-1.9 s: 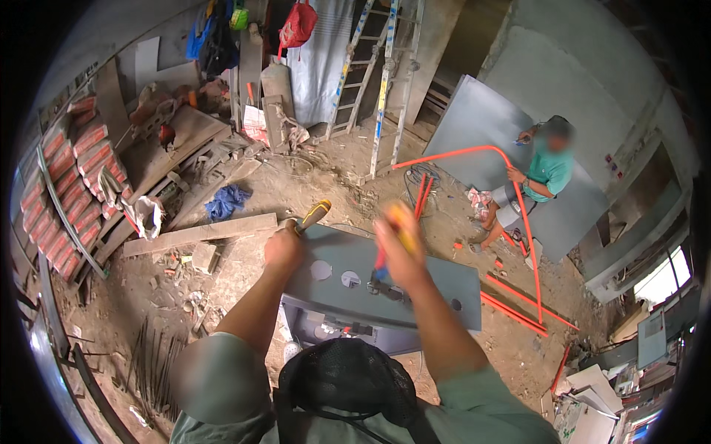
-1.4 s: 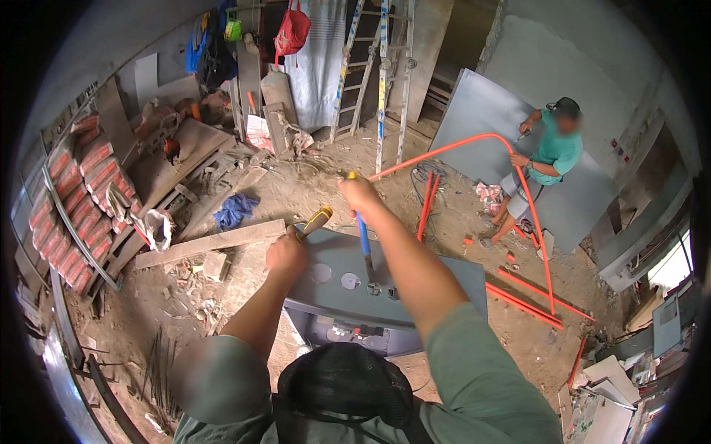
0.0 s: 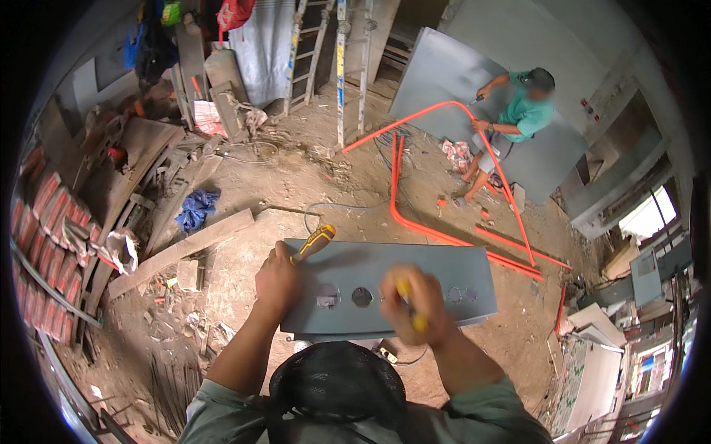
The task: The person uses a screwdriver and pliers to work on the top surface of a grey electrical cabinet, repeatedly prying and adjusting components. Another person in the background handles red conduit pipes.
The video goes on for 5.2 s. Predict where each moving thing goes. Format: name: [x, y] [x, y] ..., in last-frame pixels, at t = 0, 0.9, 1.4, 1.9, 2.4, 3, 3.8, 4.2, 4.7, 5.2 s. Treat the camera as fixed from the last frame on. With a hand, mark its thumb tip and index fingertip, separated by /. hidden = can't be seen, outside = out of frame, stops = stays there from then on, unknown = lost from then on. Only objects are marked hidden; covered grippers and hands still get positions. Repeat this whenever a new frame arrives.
yellow-handled screwdriver: [300, 255] [297, 249] [296, 246] [297, 243] [303, 258] [303, 186] [388, 274] [351, 300] [328, 295] [334, 283]
red and blue handled pliers: [408, 302] [425, 279] [342, 362] [483, 353] [441, 404] [386, 443] outside outside outside outside
left hand: [292, 262]/[284, 255] [287, 260]/[281, 253] [289, 258]/[282, 251] [288, 259]/[283, 247] [288, 262]/[301, 238] [306, 193]/[324, 188] [391, 239]/[391, 277] [346, 296]/[344, 310] [305, 298]/[315, 300] [330, 289]/[333, 282]
right hand: [382, 294]/[390, 290] [464, 243]/[444, 255] [334, 351]/[336, 345] [529, 351]/[514, 351] [475, 404]/[478, 392] outside outside outside outside outside

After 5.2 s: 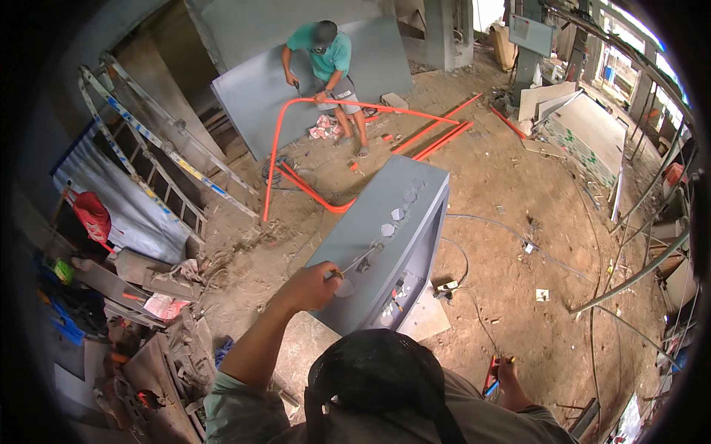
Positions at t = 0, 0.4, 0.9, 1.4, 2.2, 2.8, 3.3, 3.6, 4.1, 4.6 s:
yellow-handled screwdriver: [336, 275] [340, 267] [343, 279] [344, 283] [414, 281] [381, 252] [321, 242] [351, 232] [307, 231] [308, 245]
red and blue handled pliers: [493, 377] [498, 382] [495, 382] [497, 379] [446, 273] [419, 293] [353, 293] [366, 277] [379, 244] [359, 231]
left hand: [337, 281]/[336, 277] [344, 271]/[341, 274] [344, 290]/[340, 278] [345, 291]/[339, 277] [421, 257]/[418, 262] [394, 263]/[386, 252] [337, 245]/[340, 239] [361, 245]/[368, 226] [319, 233]/[319, 228] [318, 249]/[318, 244]
right hand: [502, 356]/[495, 363] [506, 355]/[499, 361] [501, 358]/[495, 365] [500, 352]/[494, 359] [505, 231]/[483, 242] [480, 253]/[460, 267] [381, 263]/[374, 280] [380, 247]/[383, 231] [392, 206]/[391, 191] [370, 217]/[391, 186]

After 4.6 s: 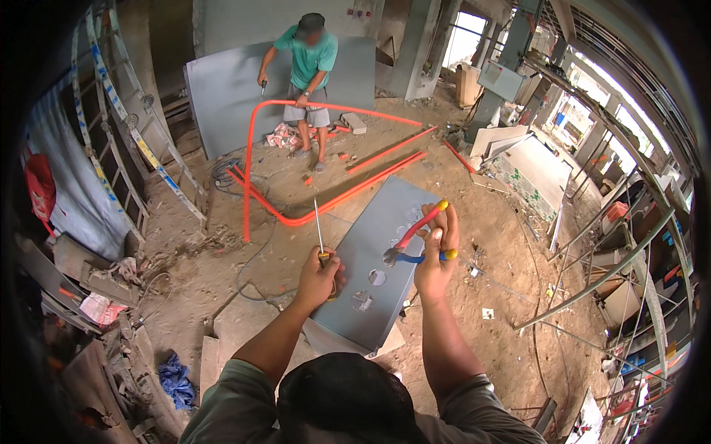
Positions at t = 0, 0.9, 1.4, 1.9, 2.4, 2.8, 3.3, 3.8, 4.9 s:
red and blue handled pliers: [418, 242] [404, 273] [394, 215] [412, 219] [409, 215] [408, 260] [396, 205] [405, 206] [394, 208]
left hand: [337, 259]/[334, 254] [338, 258]/[334, 255] [337, 261]/[335, 258] [336, 258]/[334, 255] [335, 256]/[333, 255] [335, 255]/[333, 254] [336, 255]/[333, 252] [329, 251]/[325, 247] [324, 257]/[319, 256]
right hand: [438, 230]/[449, 205] [399, 270]/[412, 248] [391, 169]/[392, 177] [427, 181]/[421, 176] [421, 179]/[417, 174] [398, 254]/[402, 255] [391, 157]/[393, 171] [404, 166]/[403, 175] [387, 169]/[391, 177]

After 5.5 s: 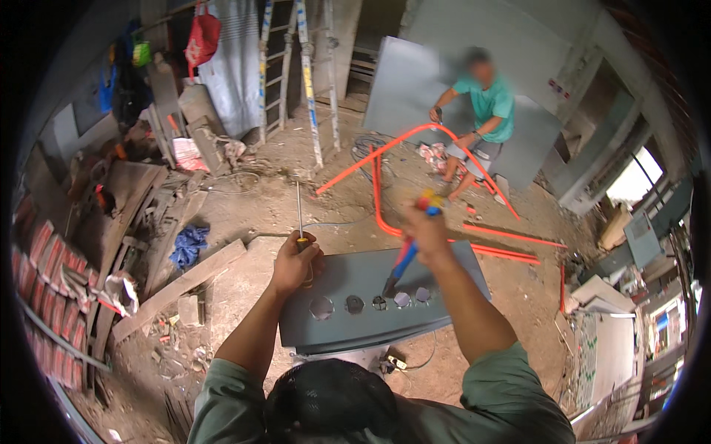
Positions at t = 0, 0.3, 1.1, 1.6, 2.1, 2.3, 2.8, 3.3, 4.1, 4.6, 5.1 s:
yellow-handled screwdriver: [301, 239] [336, 275] [347, 269] [278, 291] [279, 296] [278, 295] [279, 296] [279, 292] [283, 293] [291, 293] [282, 297]
red and blue handled pliers: [408, 250] [476, 281] [529, 297] [483, 289] [473, 296] [469, 294] [390, 247] [383, 252] [371, 268] [399, 261] [344, 301]
left hand: [316, 244]/[314, 240] [354, 287]/[343, 286] [365, 274]/[354, 279] [290, 283]/[288, 285] [292, 285]/[292, 291] [289, 285]/[290, 292] [291, 286]/[290, 294] [292, 284]/[291, 291] [296, 285]/[293, 293] [302, 288]/[295, 296] [293, 291]/[291, 298]
right hand: [405, 203]/[411, 212] [505, 237]/[503, 247] [561, 272]/[541, 262] [505, 247]/[461, 235] [514, 271]/[452, 225] [502, 271]/[455, 222] [387, 200]/[376, 192] [376, 211]/[372, 201] [352, 243]/[362, 216] [396, 220]/[403, 218] [339, 283]/[348, 268]

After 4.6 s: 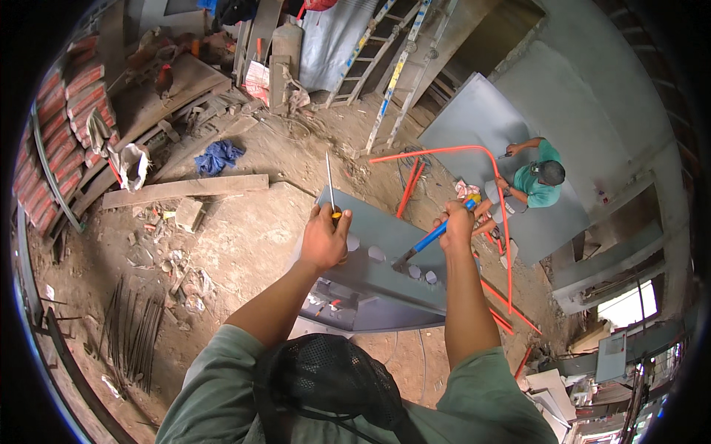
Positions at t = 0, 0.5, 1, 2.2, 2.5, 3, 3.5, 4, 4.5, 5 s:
yellow-handled screwdriver: [336, 213] [326, 212] [327, 213] [320, 211] [330, 213] [330, 212] [310, 210] [298, 211] [297, 211] [306, 209]
red and blue handled pliers: [432, 235] [387, 234] [388, 231] [427, 232] [436, 238] [438, 241] [431, 227] [411, 215] [381, 230] [348, 254]
left hand: [349, 212]/[335, 219] [341, 211]/[332, 217] [341, 213]/[334, 221] [337, 209]/[329, 218] [345, 211]/[338, 219] [340, 206]/[335, 214] [319, 204]/[319, 210] [313, 204]/[314, 208] [309, 202]/[307, 205] [317, 202]/[316, 206]
right hand: [446, 201]/[452, 203] [391, 217]/[407, 208] [399, 213]/[410, 207] [446, 196]/[450, 200] [451, 207]/[460, 207] [453, 212]/[460, 212] [434, 199]/[439, 198] [407, 197]/[417, 191] [383, 225]/[401, 207] [359, 241]/[370, 219]

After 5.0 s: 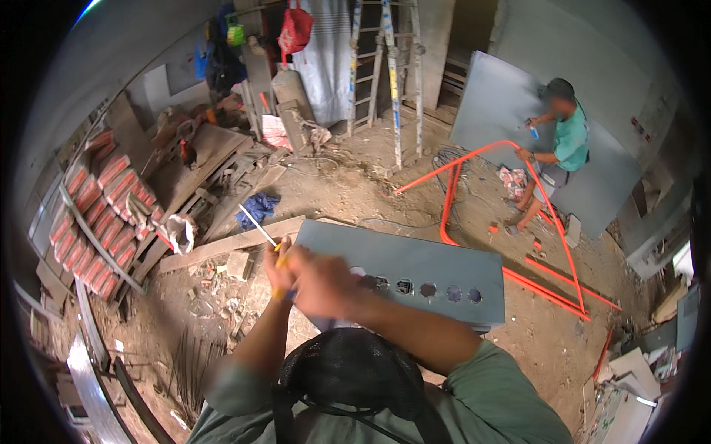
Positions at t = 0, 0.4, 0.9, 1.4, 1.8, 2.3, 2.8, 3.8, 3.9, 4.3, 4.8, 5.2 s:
red and blue handled pliers: [291, 283] [420, 244] [399, 251] [428, 287] [499, 317] [449, 267] [379, 232] [411, 265] [410, 244] [376, 232] [369, 241] [389, 267]
right hand: [303, 270]/[306, 247] [428, 210]/[437, 211] [392, 243]/[404, 231] [416, 290]/[430, 274] [494, 284]/[475, 266] [472, 244]/[443, 201] [367, 211]/[359, 185] [415, 254]/[414, 222] [414, 233]/[405, 198] [364, 204]/[355, 193] [346, 207]/[346, 204] [378, 249]/[384, 241]

